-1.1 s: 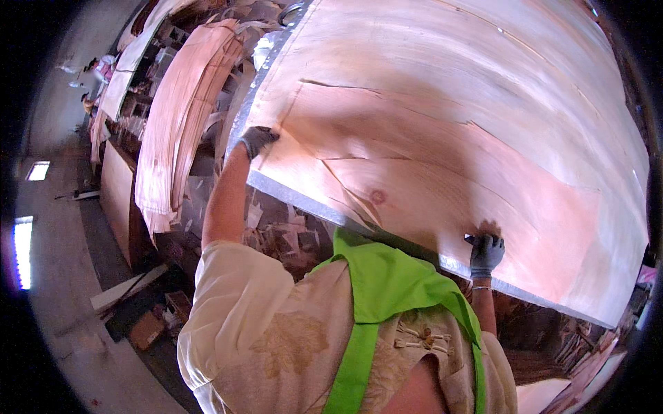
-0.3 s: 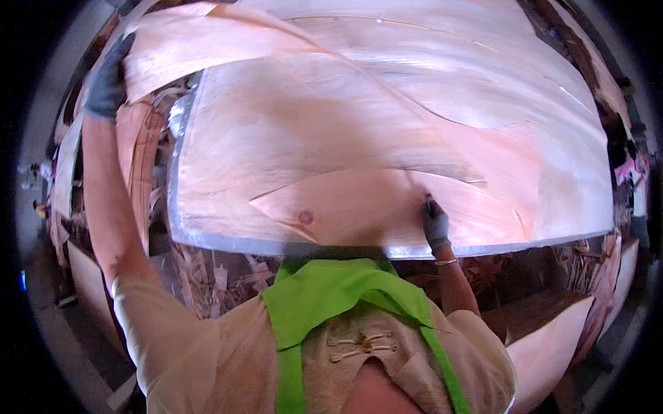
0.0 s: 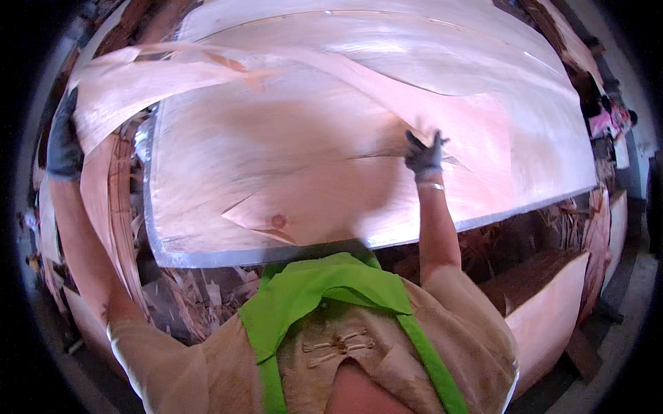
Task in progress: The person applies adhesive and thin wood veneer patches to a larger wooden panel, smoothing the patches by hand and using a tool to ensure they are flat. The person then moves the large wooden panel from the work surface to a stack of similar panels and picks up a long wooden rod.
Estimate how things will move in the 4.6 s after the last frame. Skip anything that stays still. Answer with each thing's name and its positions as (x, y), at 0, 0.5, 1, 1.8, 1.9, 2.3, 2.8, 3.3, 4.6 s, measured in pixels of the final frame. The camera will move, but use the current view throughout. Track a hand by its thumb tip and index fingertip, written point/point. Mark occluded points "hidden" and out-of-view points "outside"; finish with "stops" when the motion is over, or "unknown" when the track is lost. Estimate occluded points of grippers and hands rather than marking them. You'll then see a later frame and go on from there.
long torn pink veneer strip: (321, 61) (310, 60) (271, 135) (269, 149) (268, 150) (271, 154) (254, 162) (259, 157) (259, 157)
small black knife: (414, 141) (471, 98) (458, 123) (426, 117) (423, 105) (409, 109) (378, 167) (170, 216) (265, 176)
left hand: (74, 93)/(86, 82) (78, 158)/(81, 145) (136, 207)/(138, 204) (165, 213)/(163, 215) (168, 214)/(164, 215) (166, 214)/(161, 214) (170, 223)/(170, 217) (177, 231)/(171, 222) (177, 233)/(169, 221)
right hand: (436, 130)/(409, 132) (450, 87)/(450, 96) (444, 111)/(443, 123) (413, 104)/(406, 108) (404, 93)/(398, 97) (401, 96)/(396, 102) (367, 167)/(368, 159) (175, 220)/(178, 212) (269, 186)/(266, 162)

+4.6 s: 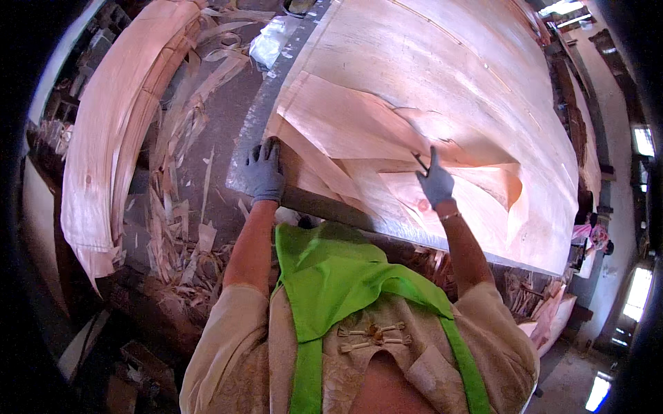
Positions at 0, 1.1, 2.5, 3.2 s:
long torn pink veneer strip: (402, 141) (478, 74) (536, 152) hidden
small black knife: (421, 164) (458, 54) (485, 175) (473, 247)
white adhesive tape strip: hidden (543, 8) outside (405, 188)
left hand: (278, 161)/(276, 141) (268, 159)/(266, 148) (567, 59)/(573, 61) (454, 215)/(464, 212)
right hand: (419, 173)/(429, 154) (458, 51)/(458, 51) (479, 163)/(472, 156) (460, 230)/(472, 220)

